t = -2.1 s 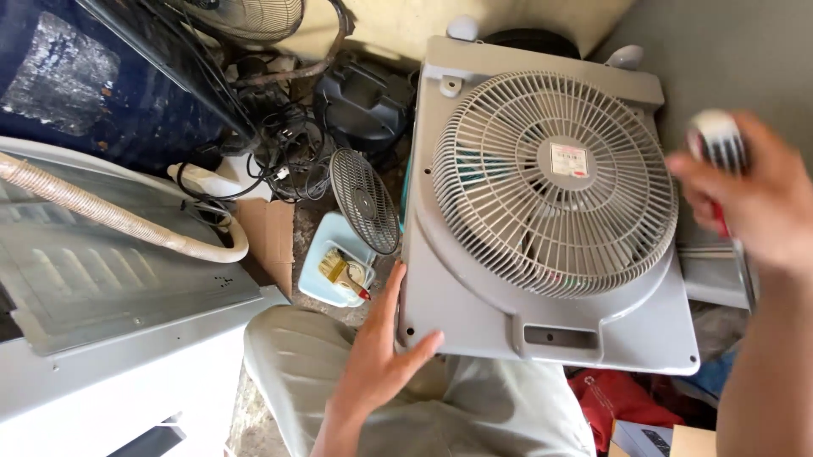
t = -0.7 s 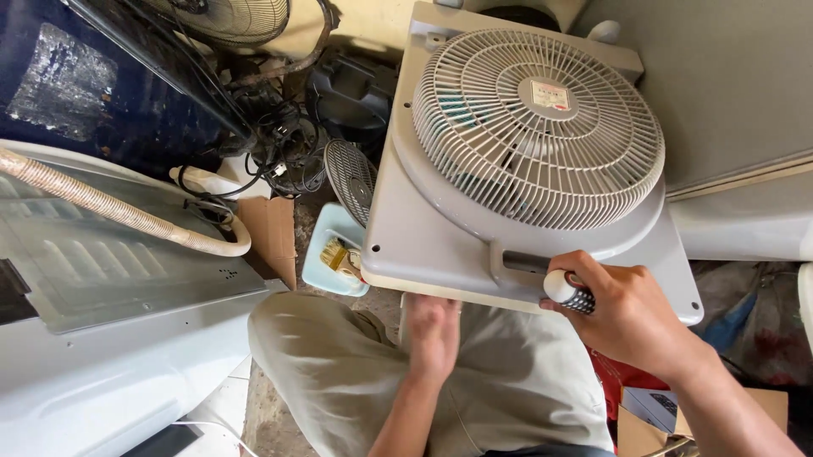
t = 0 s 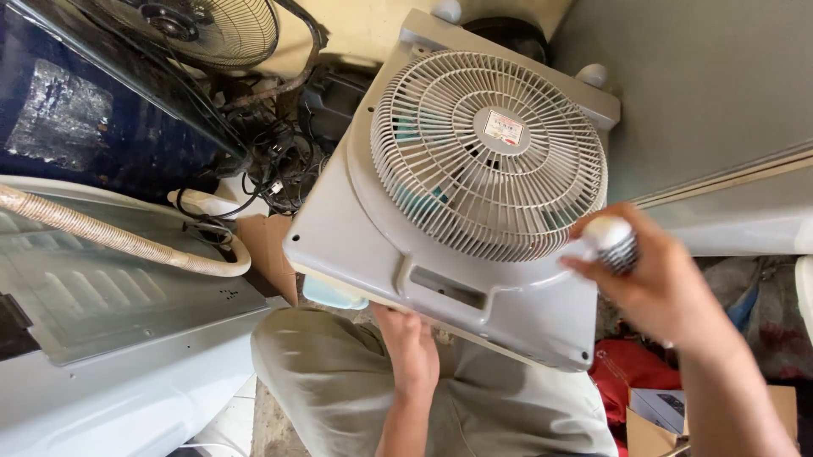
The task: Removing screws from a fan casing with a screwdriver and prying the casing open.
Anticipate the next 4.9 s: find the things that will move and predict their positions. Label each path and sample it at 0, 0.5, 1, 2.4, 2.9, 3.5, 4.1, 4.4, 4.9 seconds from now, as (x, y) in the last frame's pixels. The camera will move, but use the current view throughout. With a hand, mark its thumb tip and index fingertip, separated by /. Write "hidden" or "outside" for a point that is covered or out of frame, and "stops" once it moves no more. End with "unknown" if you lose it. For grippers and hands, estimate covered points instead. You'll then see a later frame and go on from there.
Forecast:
grey box fan: (467, 188) (431, 206) (406, 208) (335, 362) (331, 348) (340, 342) stops
screwdriver with stars-and-stripes handle: (619, 251) (590, 241) (580, 246) (557, 337) (564, 325) (482, 131) (393, 139) (370, 161) (368, 151)
left hand: (410, 311)/(392, 280) (351, 294)/(319, 273) (293, 241)/(266, 222) outside (309, 156)/(286, 160) (342, 171)/(326, 162) (337, 169)/(333, 166) stops
right hand: (565, 271)/(576, 240) (598, 182)/(584, 207) (595, 191)/(586, 205) (518, 357)/(544, 349) (533, 341)/(546, 332) (455, 132)/(468, 113) (368, 149)/(387, 142) (355, 171)/(371, 157) (362, 176)/(364, 140)

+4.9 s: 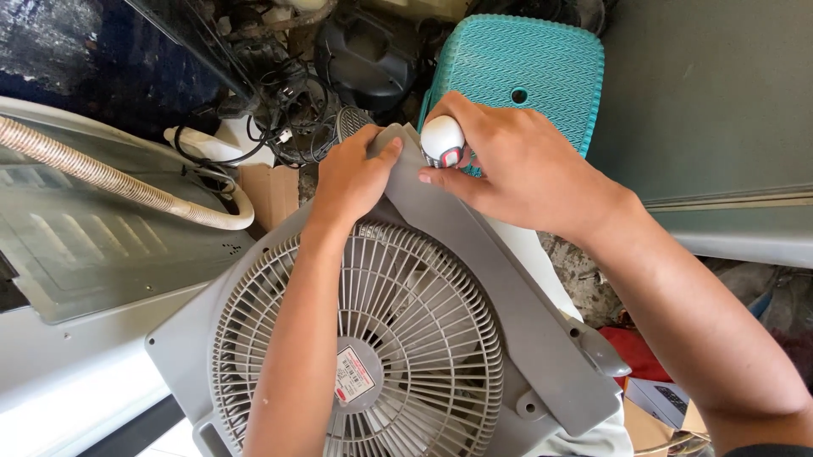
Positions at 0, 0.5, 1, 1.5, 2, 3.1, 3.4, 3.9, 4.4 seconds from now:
screwdriver with stars-and-stripes handle: (443, 146) (439, 137) (432, 136) (440, 145) (439, 140) (431, 131) (430, 143) (435, 140) (428, 130)
left hand: (393, 147)/(387, 144) (394, 146)/(390, 142) (389, 144)/(387, 142) (389, 145)/(385, 140) (403, 159)/(401, 109) (436, 173)/(435, 138) (449, 180)/(442, 138) (443, 186)/(446, 129) (451, 181)/(431, 177)
right hand: (430, 175)/(441, 131) (429, 169)/(435, 124) (422, 156)/(435, 116) (428, 167)/(435, 128) (440, 175)/(434, 149) (381, 120)/(414, 102) (415, 157)/(442, 134) (461, 155)/(454, 150) (452, 148)/(476, 142)

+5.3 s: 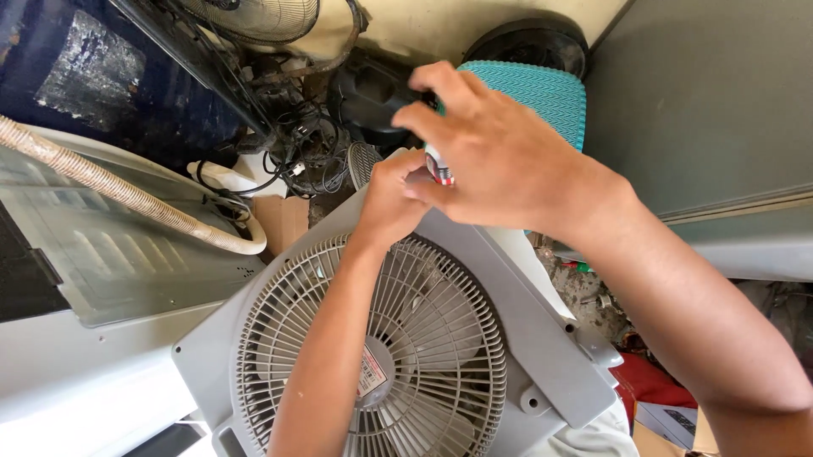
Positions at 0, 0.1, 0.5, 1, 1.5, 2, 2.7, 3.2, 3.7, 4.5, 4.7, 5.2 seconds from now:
screwdriver with stars-and-stripes handle: (440, 165) (437, 156) (439, 164) (441, 155) (441, 145) (432, 141) (439, 158) (433, 148) (453, 129) (460, 130) (455, 136) (443, 149)
left hand: (452, 184)/(440, 176) (459, 183)/(439, 170) (448, 189)/(438, 176) (456, 187)/(445, 180) (454, 184)/(443, 168) (456, 186)/(446, 172) (447, 187)/(447, 171) (459, 184)/(450, 153) (435, 188)/(445, 151) (433, 191)/(449, 153) (436, 190)/(449, 153) (442, 188)/(451, 155)
right hand: (432, 172)/(436, 139) (409, 146)/(473, 146) (440, 170)/(433, 110) (445, 155)/(444, 127) (442, 158)/(448, 126) (427, 148)/(459, 140) (456, 154)/(451, 141) (447, 168)/(442, 133) (454, 150)/(461, 108) (468, 151)/(464, 104) (462, 154)/(461, 114) (451, 167)/(452, 137)

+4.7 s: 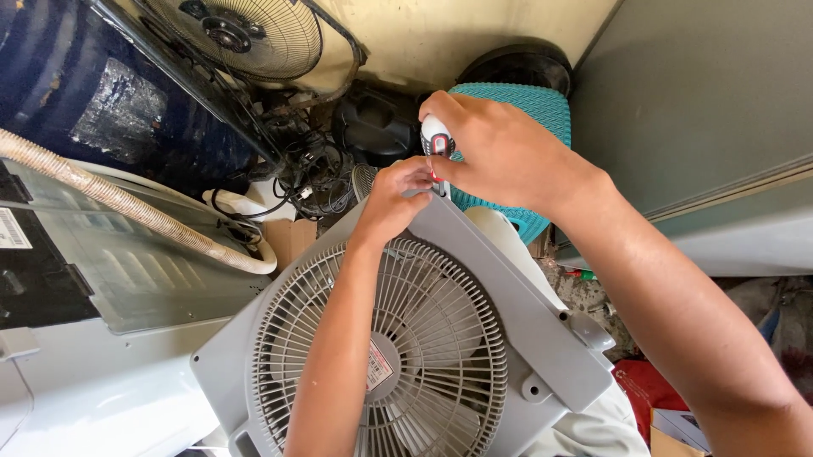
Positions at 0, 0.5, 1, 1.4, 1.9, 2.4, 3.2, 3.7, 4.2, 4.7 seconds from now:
screwdriver with stars-and-stripes handle: (438, 146) (429, 158) (424, 170) (425, 173) (424, 169) (413, 154) (429, 178) (424, 169) (420, 148) (423, 142)
left hand: (427, 198)/(437, 163) (432, 196)/(439, 165) (439, 195)/(442, 170) (437, 194)/(442, 171) (434, 199)/(436, 182) (435, 187)/(417, 195) (442, 199)/(434, 186) (442, 196)/(433, 184) (441, 193)/(427, 178) (448, 188)/(436, 174)
right hand: (442, 159)/(438, 123) (436, 173)/(434, 145) (445, 164)/(436, 158) (442, 163)/(436, 157) (440, 173)/(429, 151) (416, 166)/(429, 150) (444, 173)/(434, 165) (439, 166)/(433, 159) (437, 159)/(442, 146) (417, 155)/(446, 144)

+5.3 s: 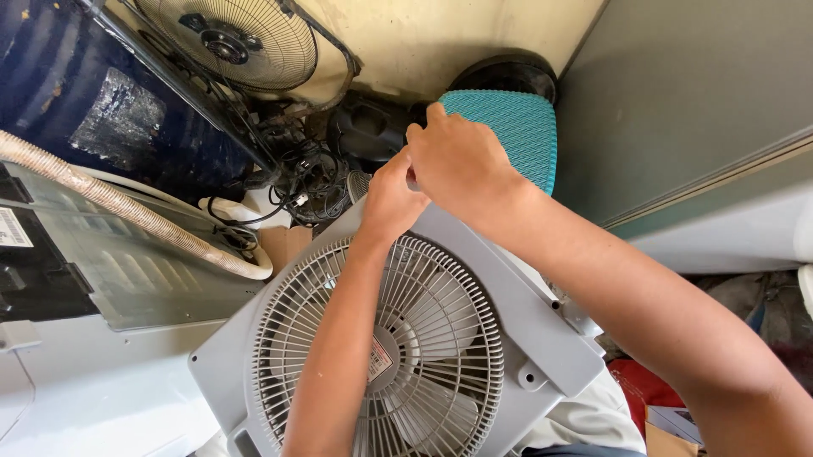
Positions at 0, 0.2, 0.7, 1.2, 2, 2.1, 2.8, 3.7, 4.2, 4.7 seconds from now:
screwdriver with stars-and-stripes handle: (418, 145) (418, 145) (419, 147) (417, 161) (431, 152) (431, 152) (443, 136) (582, 215) (622, 312) (572, 310)
left hand: (437, 186)/(426, 178) (438, 187)/(433, 174) (441, 180)/(424, 164) (438, 188)/(425, 176) (419, 196)/(428, 163) (419, 196)/(428, 163) (429, 192)/(429, 177) (376, 144)/(371, 177) (531, 298)/(540, 290) (543, 315)/(525, 314)
right hand: (430, 161)/(433, 158) (425, 173)/(410, 164) (421, 161)/(424, 134) (427, 170)/(427, 148) (431, 152)/(425, 126) (431, 151)/(425, 127) (467, 125)/(448, 94) (524, 150)/(536, 169) (642, 285)/(640, 305) (539, 309)/(556, 326)

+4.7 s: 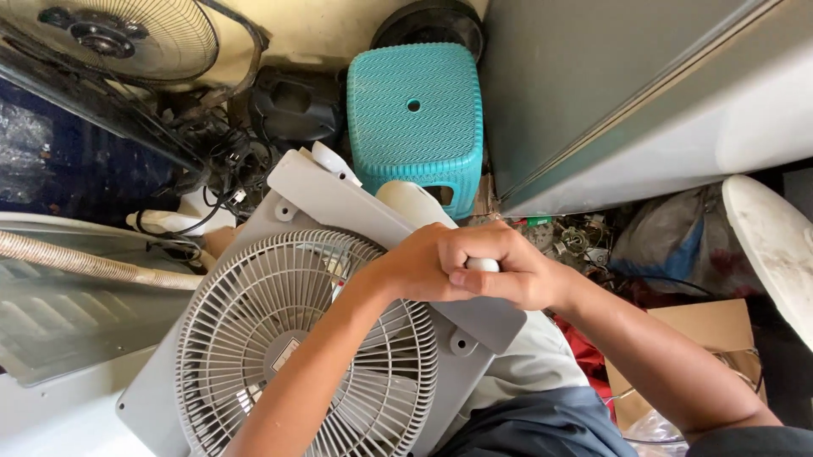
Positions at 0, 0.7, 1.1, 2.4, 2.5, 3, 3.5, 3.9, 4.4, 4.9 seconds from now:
screwdriver with stars-and-stripes handle: (481, 267) (483, 260) (478, 266) (480, 249) (479, 263) (494, 259) (480, 257) (486, 271) (494, 260) (482, 247)
left hand: (472, 275)/(457, 278) (471, 275)/(452, 275) (469, 270)/(440, 266) (444, 249)/(464, 245) (442, 249)/(469, 243) (444, 258)/(470, 244) (459, 275)/(455, 267) (461, 290)/(453, 271) (474, 284)/(465, 266) (492, 283)/(472, 245)
right hand: (449, 272)/(470, 285) (454, 276)/(489, 288) (451, 266)/(457, 245) (461, 282)/(473, 281) (468, 291)/(481, 290) (459, 255)/(473, 269) (457, 280)/(483, 243) (520, 292)/(470, 266) (483, 289)/(475, 237) (478, 266)/(493, 251)

